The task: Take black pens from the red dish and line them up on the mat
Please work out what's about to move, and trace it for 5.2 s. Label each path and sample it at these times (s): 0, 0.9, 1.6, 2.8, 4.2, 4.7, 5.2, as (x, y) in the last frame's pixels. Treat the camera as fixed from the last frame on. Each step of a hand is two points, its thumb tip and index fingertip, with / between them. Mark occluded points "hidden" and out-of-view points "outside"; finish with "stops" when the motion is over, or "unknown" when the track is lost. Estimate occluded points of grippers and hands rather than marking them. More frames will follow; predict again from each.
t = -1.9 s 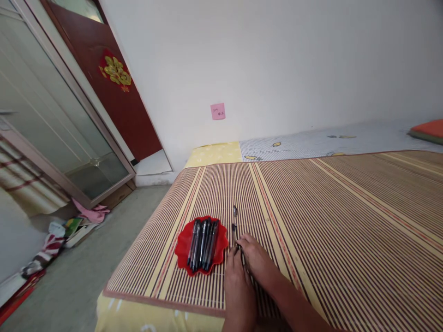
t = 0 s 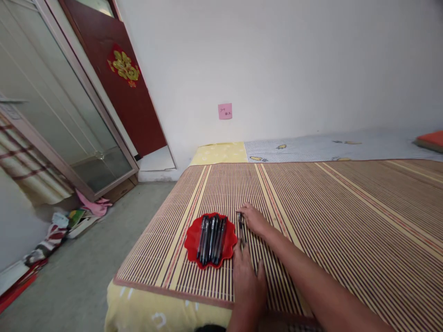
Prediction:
black pen: hidden hidden (223, 244) (266, 240) (276, 248) stops
left hand: (254, 262)/(248, 244) (251, 261)/(245, 242) (224, 273)/(228, 265) (271, 247)/(261, 247) (277, 247)/(274, 246) (285, 247)/(279, 251) (284, 245)/(280, 248)
right hand: (244, 215)/(234, 214) (246, 216)/(235, 215) (271, 325)/(263, 322) (281, 227)/(271, 225) (284, 230)/(283, 236) (283, 229)/(281, 234) (286, 227)/(276, 228)

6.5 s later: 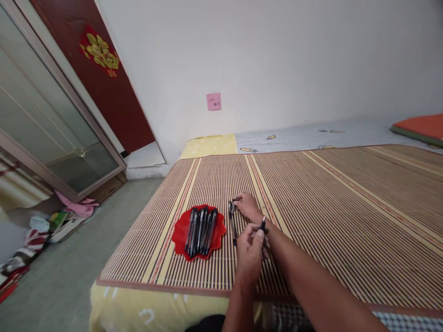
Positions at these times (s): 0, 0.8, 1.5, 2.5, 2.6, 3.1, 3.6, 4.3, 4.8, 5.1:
black pen: (262, 232) (257, 232) (256, 235) (271, 242) (271, 244) (259, 235) (257, 235) (254, 230) (236, 222) (235, 223)
thin pen refill: hidden hidden hidden (278, 223) (284, 223) (279, 225) (274, 223) (264, 243) (251, 234) (244, 230)
left hand: (264, 228)/(266, 232) (261, 226)/(261, 231) (264, 232)/(257, 235) (276, 236)/(274, 247) (278, 241)/(274, 251) (276, 236)/(265, 240) (273, 233)/(265, 240) (256, 231)/(263, 229) (238, 233)/(236, 219) (236, 234)/(232, 220)
right hand: (235, 202)/(234, 202) (237, 203)/(237, 202) (263, 218)/(263, 221) (280, 212)/(278, 213) (293, 209)/(292, 210) (290, 207)/(290, 208) (284, 208)/(279, 205) (257, 221)/(257, 222) (247, 217)/(248, 219) (240, 214)/(243, 218)

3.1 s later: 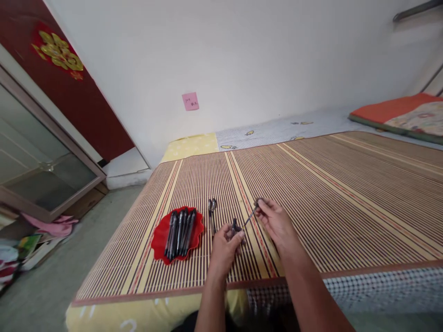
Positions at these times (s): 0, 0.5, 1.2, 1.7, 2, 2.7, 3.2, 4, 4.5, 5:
black pen: (232, 231) (230, 230) (229, 226) (212, 221) stops
thin pen refill: (250, 218) (245, 217) (237, 237) (228, 231) (222, 228) (217, 226) stops
left hand: (245, 229)/(238, 233) (243, 227)/(239, 234) (231, 227)/(238, 223) (215, 231)/(213, 218) (214, 233)/(211, 219) (216, 238)/(213, 221) (216, 242)/(216, 221) (215, 239)/(218, 223) (218, 241)/(219, 226) (217, 242)/(218, 226)
right hand: (258, 200)/(260, 201) (252, 202)/(250, 200) (231, 218)/(232, 218) (225, 214)/(226, 216) (219, 212)/(222, 216) (225, 221)/(218, 215) (224, 226)/(216, 216) (224, 241)/(214, 225) stops

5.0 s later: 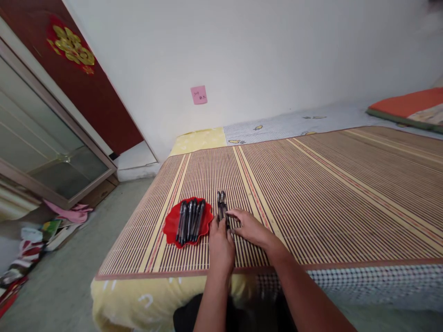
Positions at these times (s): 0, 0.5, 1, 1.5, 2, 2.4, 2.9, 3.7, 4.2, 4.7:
black pen: hidden hidden hidden hidden (199, 213) (198, 214) (230, 210) (233, 217) (232, 219) (226, 213)
black pen cap: hidden hidden hidden hidden hidden hidden (236, 198) (252, 201) (246, 203) hidden
left hand: (226, 231)/(227, 216) (227, 230)/(227, 216) (225, 230)/(226, 216) (226, 229)/(234, 220) (197, 219)/(196, 217) (197, 220)/(195, 219) (230, 218)/(226, 218) (239, 218)/(235, 218) (235, 219)/(234, 222) (227, 214)/(229, 217)
right hand: (234, 230)/(222, 214) (234, 229)/(223, 215) (235, 226)/(223, 213) (240, 212)/(232, 206) (239, 208)/(234, 203) (237, 207)/(233, 203) (239, 196)/(236, 199) (249, 193)/(248, 196) (235, 202)/(238, 205) unknown

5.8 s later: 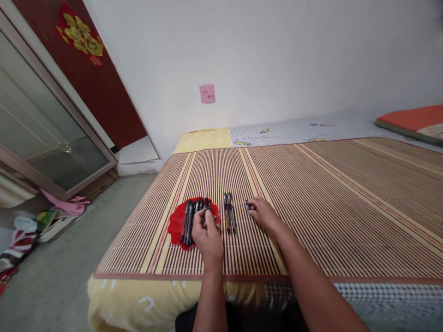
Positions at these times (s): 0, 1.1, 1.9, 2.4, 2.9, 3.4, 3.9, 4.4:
black pen: (208, 211) (209, 211) (245, 221) (250, 220) (252, 230) (254, 229) (236, 218) (238, 222)
black pen cap: (250, 206) (234, 196) stops
thin pen refill: hidden hidden hidden hidden hidden (258, 211) (276, 215) (249, 233)
left hand: (208, 210)/(210, 212) (211, 211)/(215, 213) (249, 221)/(247, 223) (259, 219)/(254, 223) (256, 218)/(253, 227) (257, 220)/(255, 232) (243, 221)/(240, 220) (243, 222)/(242, 216)
right hand: (250, 211)/(244, 204) (240, 195)/(235, 191) (250, 205)/(251, 208) (255, 207)/(254, 208) (253, 208)/(252, 211) (259, 204)/(256, 205) (276, 197)/(276, 198) (241, 214)/(244, 218)

